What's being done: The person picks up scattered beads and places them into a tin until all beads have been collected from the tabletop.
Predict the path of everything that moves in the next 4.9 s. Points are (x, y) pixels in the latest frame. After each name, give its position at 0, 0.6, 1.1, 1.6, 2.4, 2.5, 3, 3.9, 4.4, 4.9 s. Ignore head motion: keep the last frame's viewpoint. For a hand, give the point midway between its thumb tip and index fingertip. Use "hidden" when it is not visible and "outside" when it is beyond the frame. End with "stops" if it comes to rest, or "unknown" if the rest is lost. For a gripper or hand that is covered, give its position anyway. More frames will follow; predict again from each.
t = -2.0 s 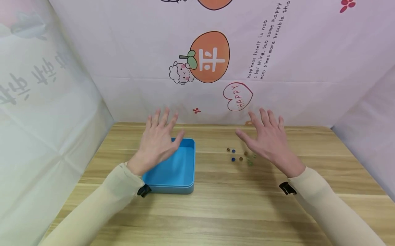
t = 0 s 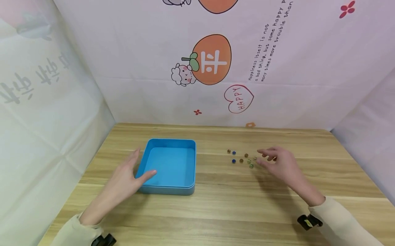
blue square tin: (168, 167) (168, 167) (168, 166) (174, 165) (177, 164) stops
green glass bead: (251, 166) (251, 166) (251, 166) (251, 166) (251, 166) (251, 166) (251, 166) (251, 166) (251, 165) (247, 158)
left hand: (151, 159) (149, 173) (150, 173) (156, 171) (160, 170) stops
right hand: (261, 157) (261, 162) (260, 164) (260, 164) (259, 166) (258, 166) (256, 167) (255, 167) (256, 166) (250, 157)

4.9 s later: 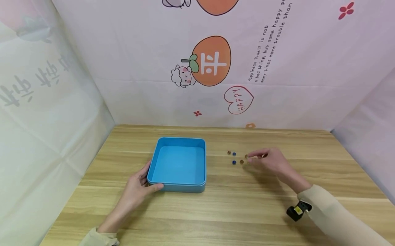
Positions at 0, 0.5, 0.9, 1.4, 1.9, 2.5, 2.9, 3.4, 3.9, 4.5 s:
green glass bead: (248, 159) (229, 147) (215, 142) (194, 142) (182, 149) (176, 154) (175, 155) (178, 162) stops
right hand: (250, 158) (233, 148) (219, 144) (198, 144) (186, 150) (181, 154) (180, 155) (183, 147) (215, 147) (254, 152)

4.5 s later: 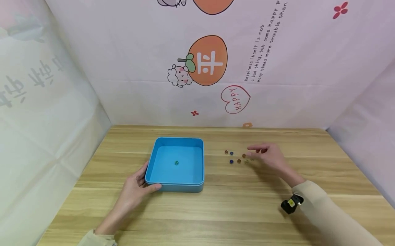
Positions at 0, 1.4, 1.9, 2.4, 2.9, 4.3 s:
green glass bead: (252, 159) (252, 159) (252, 159) (252, 159) (251, 156) (232, 145)
right hand: (251, 152) (257, 158) (256, 159) (255, 159) (255, 156) (236, 146)

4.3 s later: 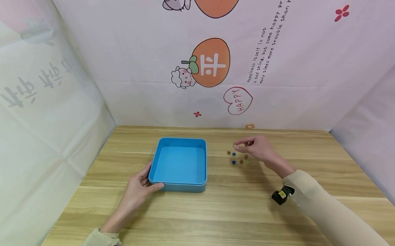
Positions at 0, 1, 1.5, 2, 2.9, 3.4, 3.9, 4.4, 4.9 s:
green glass bead: (235, 146) (206, 145) (193, 149) (182, 152) (174, 156) (179, 171) stops
right hand: (238, 147) (210, 147) (197, 150) (186, 152) (179, 156) (182, 152) (214, 149) (237, 151) (251, 156)

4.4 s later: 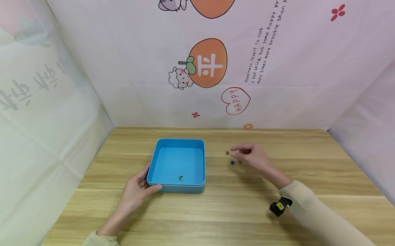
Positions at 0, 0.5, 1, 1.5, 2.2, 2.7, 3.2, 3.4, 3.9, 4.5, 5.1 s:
yellow-green glass bead: (247, 162) (247, 162) (247, 162) (247, 162) (246, 163) (246, 162) (245, 161) (243, 160) (238, 158) (227, 153) (216, 151)
right hand: (235, 152) (250, 157) (253, 162) (252, 163) (250, 163) (250, 162) (248, 161) (247, 160) (242, 157) (232, 154) (220, 152)

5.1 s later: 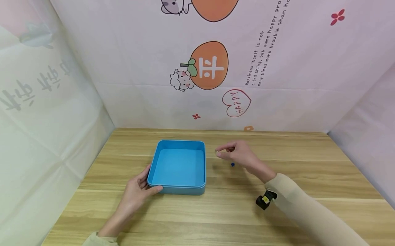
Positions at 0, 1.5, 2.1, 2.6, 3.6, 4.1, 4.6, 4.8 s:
yellow-green glass bead: (217, 152) (185, 154) (176, 158) (174, 160) (183, 171) stops
right hand: (221, 153) (189, 156) (180, 159) (178, 160) (213, 153) (239, 154) (250, 154) (251, 156)

